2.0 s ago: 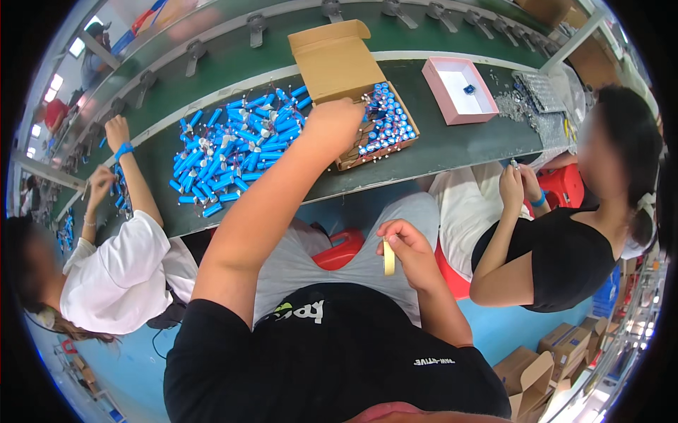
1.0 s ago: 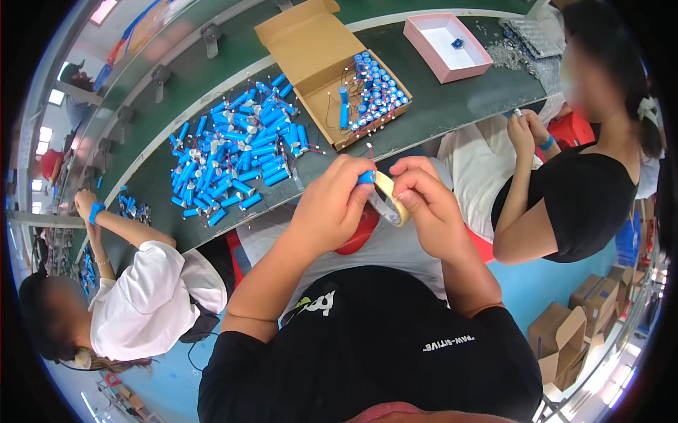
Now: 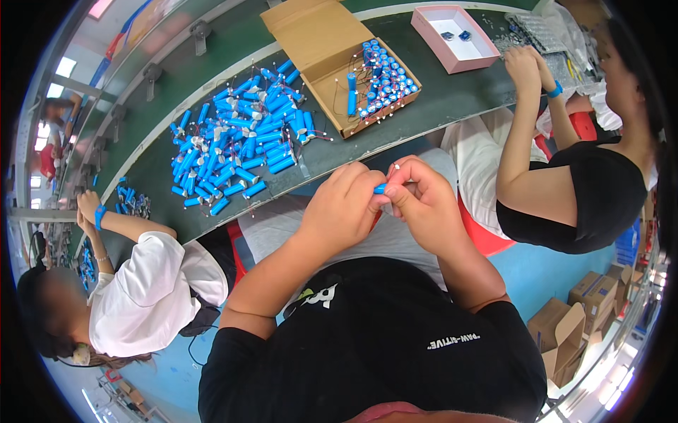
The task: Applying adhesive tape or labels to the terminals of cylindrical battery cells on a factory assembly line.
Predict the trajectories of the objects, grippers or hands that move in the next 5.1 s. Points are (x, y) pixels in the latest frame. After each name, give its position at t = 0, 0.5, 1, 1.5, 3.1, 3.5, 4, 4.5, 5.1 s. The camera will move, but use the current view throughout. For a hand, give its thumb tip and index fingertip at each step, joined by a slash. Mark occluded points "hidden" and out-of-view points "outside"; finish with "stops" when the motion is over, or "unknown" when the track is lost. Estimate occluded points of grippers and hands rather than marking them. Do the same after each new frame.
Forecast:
roll of yellowish tape: (397, 208) (397, 216) (375, 230) (359, 240) (398, 201) (383, 180) hidden hidden (388, 255)
blue battery cell with wires: (379, 189) (363, 203) (376, 229) (296, 133) hidden hidden hidden hidden hidden
blue battery cell with wires: (352, 81) (352, 81) (352, 81) (352, 81) (347, 111) (352, 174) (353, 189) (363, 200) (381, 223)
left hand: (389, 199)/(381, 180) (373, 211)/(367, 196) (385, 230)/(377, 218) (304, 139)/(292, 132) (343, 118)/(339, 109) (364, 181)/(366, 172) (360, 199)/(356, 180) (374, 212)/(365, 194) (385, 231)/(379, 213)
right hand: (386, 187)/(393, 190) (381, 213)/(381, 203) (380, 234)/(378, 228) (358, 219)/(359, 220) (406, 190)/(404, 193) (397, 191)/(399, 193) (367, 192)/(369, 191) (376, 199)/(381, 193) (385, 218)/(378, 220)

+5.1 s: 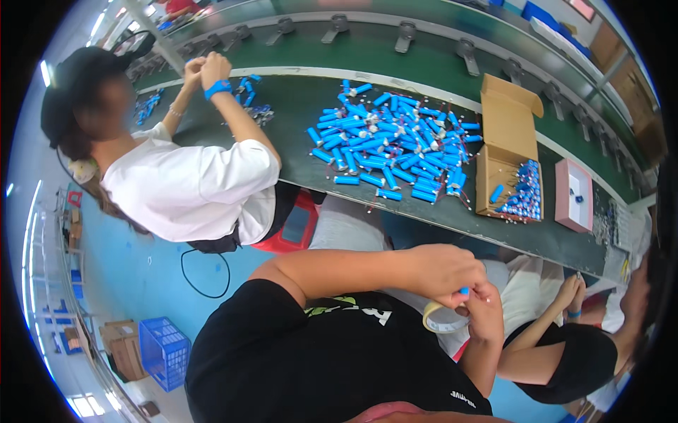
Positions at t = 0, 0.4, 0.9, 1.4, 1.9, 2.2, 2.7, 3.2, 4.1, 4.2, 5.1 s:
roll of yellowish tape: (444, 316) (435, 296) (449, 290) (454, 280) (461, 277) (472, 264) (474, 266) (476, 267) (477, 290) (480, 288) (489, 287)
blue battery cell with wires: (464, 291) (478, 252) hidden hidden hidden hidden hidden hidden hidden hidden hidden
left hand: (462, 298)/(470, 283) (481, 269)/(484, 241) (408, 173)/(405, 157) (398, 156)/(391, 144) (406, 161)/(405, 148) (469, 273)/(467, 256) (475, 276)/(474, 268) (474, 284)/(474, 277) (474, 290)/(477, 285) (479, 284)/(482, 280) (490, 182)/(484, 178)
right hand: (463, 289)/(456, 287) (443, 279)/(440, 272) (458, 275)/(458, 280) (469, 266)/(468, 273) (476, 266)/(475, 273) (481, 256)/(480, 263) (481, 267)/(478, 274) (485, 276)/(479, 277) (455, 288)/(463, 276) (463, 288)/(468, 277) (500, 288)/(499, 288)

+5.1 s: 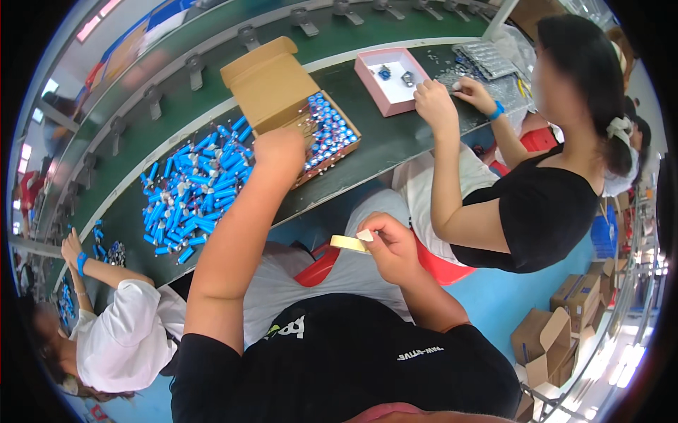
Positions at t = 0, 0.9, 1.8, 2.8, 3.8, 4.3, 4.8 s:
roll of yellowish tape: (351, 244) (327, 259) (334, 309) (326, 271) hidden hidden (299, 260)
blue battery cell with wires: hidden (314, 242) hidden (163, 227) hidden hidden hidden
left hand: (295, 149)/(287, 151) (313, 252)/(313, 238) (334, 278)/(324, 275) (170, 222)/(160, 223) (314, 262)/(308, 255) (310, 268)/(304, 262) (296, 274)/(295, 277)
right hand: (363, 236)/(363, 236) (324, 242)/(324, 246) (330, 275)/(317, 270) (334, 237)/(336, 242) (314, 257)/(315, 252) (316, 269)/(311, 255) (300, 277)/(301, 267)

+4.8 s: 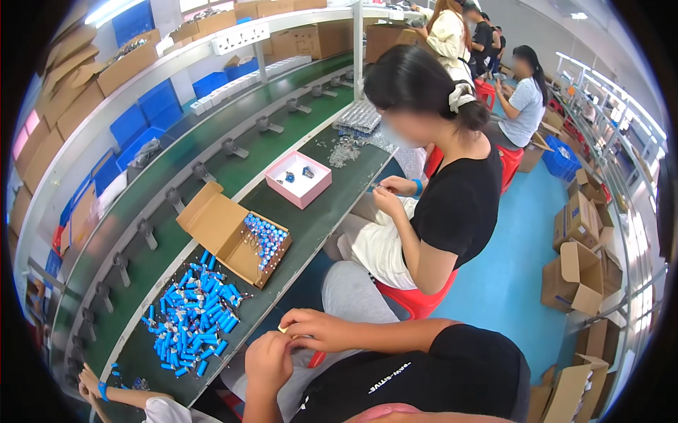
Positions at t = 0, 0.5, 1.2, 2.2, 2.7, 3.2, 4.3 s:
roll of yellowish tape: (286, 331) (309, 355) (308, 342) (313, 306) (317, 303) (317, 299) (307, 312)
blue battery cell with wires: hidden hidden hidden hidden hidden (222, 235) (286, 321)
left hand: (289, 342)/(288, 343) (292, 339)/(288, 339) (297, 328)/(295, 325) (238, 250)/(235, 243) (244, 236)/(247, 227) (229, 236)/(220, 233) (287, 327)/(285, 310)
right hand: (293, 343)/(291, 337) (295, 343)/(293, 345) (300, 332)/(294, 334) (311, 301)/(307, 302) (318, 300)/(316, 303) (320, 295)/(317, 297) (294, 318)/(293, 321)

